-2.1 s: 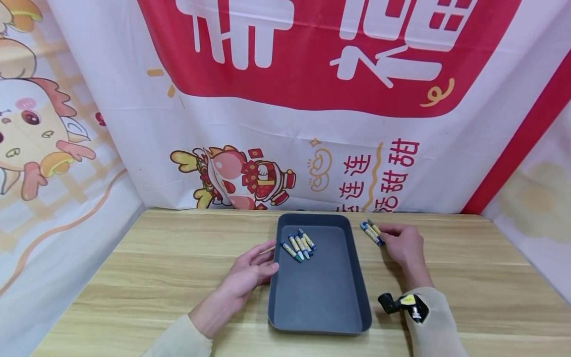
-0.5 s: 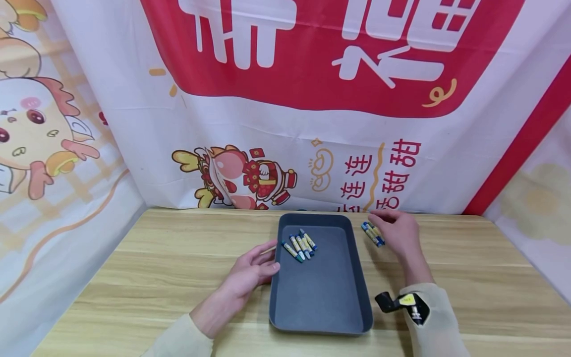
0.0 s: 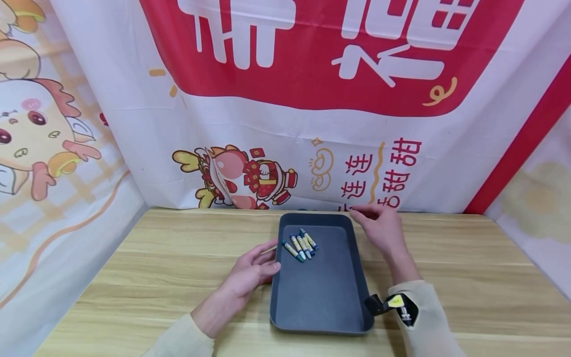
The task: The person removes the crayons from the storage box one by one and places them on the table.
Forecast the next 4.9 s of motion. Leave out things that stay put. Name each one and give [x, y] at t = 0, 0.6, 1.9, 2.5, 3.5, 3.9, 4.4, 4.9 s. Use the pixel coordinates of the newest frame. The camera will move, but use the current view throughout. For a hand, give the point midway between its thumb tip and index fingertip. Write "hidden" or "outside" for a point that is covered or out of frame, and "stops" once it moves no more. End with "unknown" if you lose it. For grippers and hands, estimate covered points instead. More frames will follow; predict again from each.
blue crayon with yellow wrapper: [310, 239] [310, 239] [310, 239] [307, 238] [308, 237] [306, 234] [306, 228] [309, 222]
right hand: [348, 208] [320, 213] [298, 229] [303, 235] [302, 238] [302, 233] [303, 228] [306, 223]

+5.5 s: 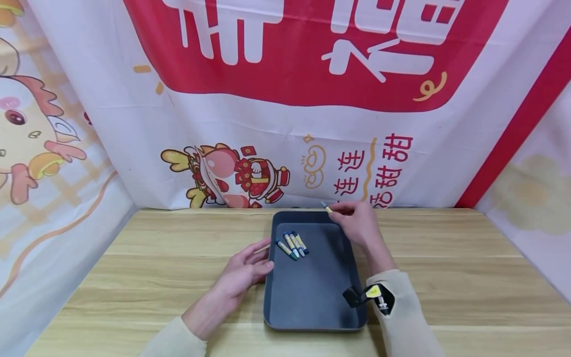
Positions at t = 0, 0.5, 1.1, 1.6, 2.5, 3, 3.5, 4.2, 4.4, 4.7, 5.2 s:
blue crayon with yellow wrapper: [328, 209] [349, 207] [365, 212] [373, 218] [373, 226] stops
right hand: [326, 210] [345, 207] [362, 212] [369, 218] [370, 224] [370, 222] [361, 209] [333, 203] [327, 204] [315, 205] [300, 210]

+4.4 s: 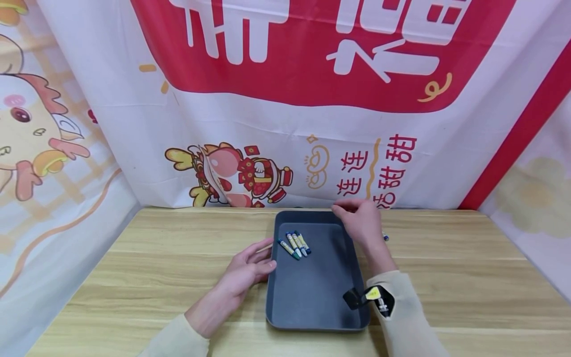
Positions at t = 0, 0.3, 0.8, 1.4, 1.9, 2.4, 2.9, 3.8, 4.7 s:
dark blue crayon with yellow wrapper: [303, 242] [303, 242] [303, 242] [303, 242] [303, 242] [303, 242] [303, 240] [302, 240] [305, 226]
right hand: [330, 204] [318, 205] [303, 210] [298, 218] [298, 226] [298, 234] [298, 240] [297, 241] [301, 227]

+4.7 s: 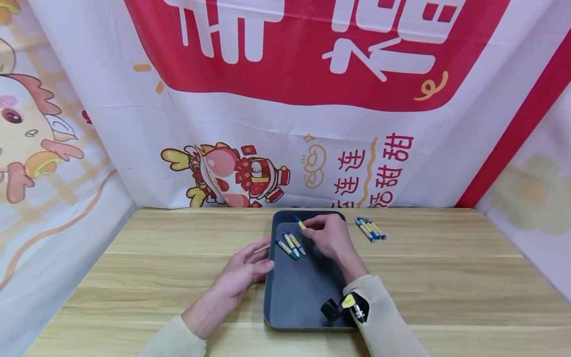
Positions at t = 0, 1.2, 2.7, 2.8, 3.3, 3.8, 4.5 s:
dark blue crayon with yellow wrapper: [302, 226] [320, 210] [374, 212] [375, 214] [377, 221] [376, 225] [376, 227]
right hand: [298, 227] [318, 209] [370, 212] [371, 214] [374, 221] stops

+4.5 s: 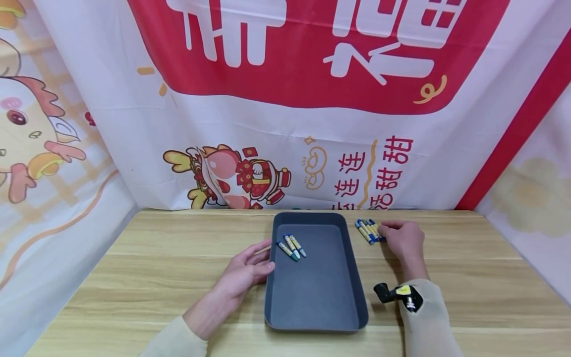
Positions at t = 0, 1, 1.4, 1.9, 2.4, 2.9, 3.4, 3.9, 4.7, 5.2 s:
right hand: [375, 224] [344, 205] [328, 204] [309, 208] [293, 216] [292, 223] [292, 230] [292, 237] [289, 243] [290, 244]

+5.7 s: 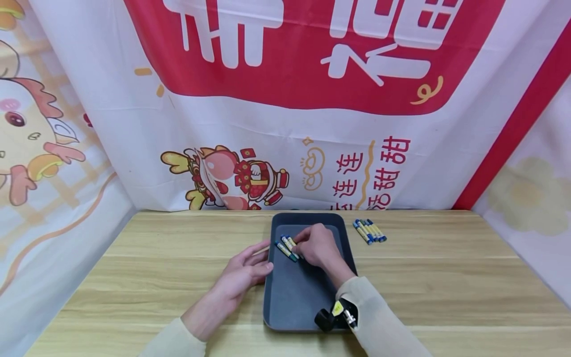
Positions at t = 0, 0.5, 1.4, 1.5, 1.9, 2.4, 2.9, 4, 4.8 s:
gray-blue crayon with yellow wrapper: [294, 244] [293, 240] [298, 228] [299, 227] [307, 220] [330, 212] [348, 210] [375, 218] [379, 225]
right hand: [289, 244] [290, 239] [295, 228] [296, 227] [304, 220] [326, 211] [345, 209] [372, 218] [375, 224]

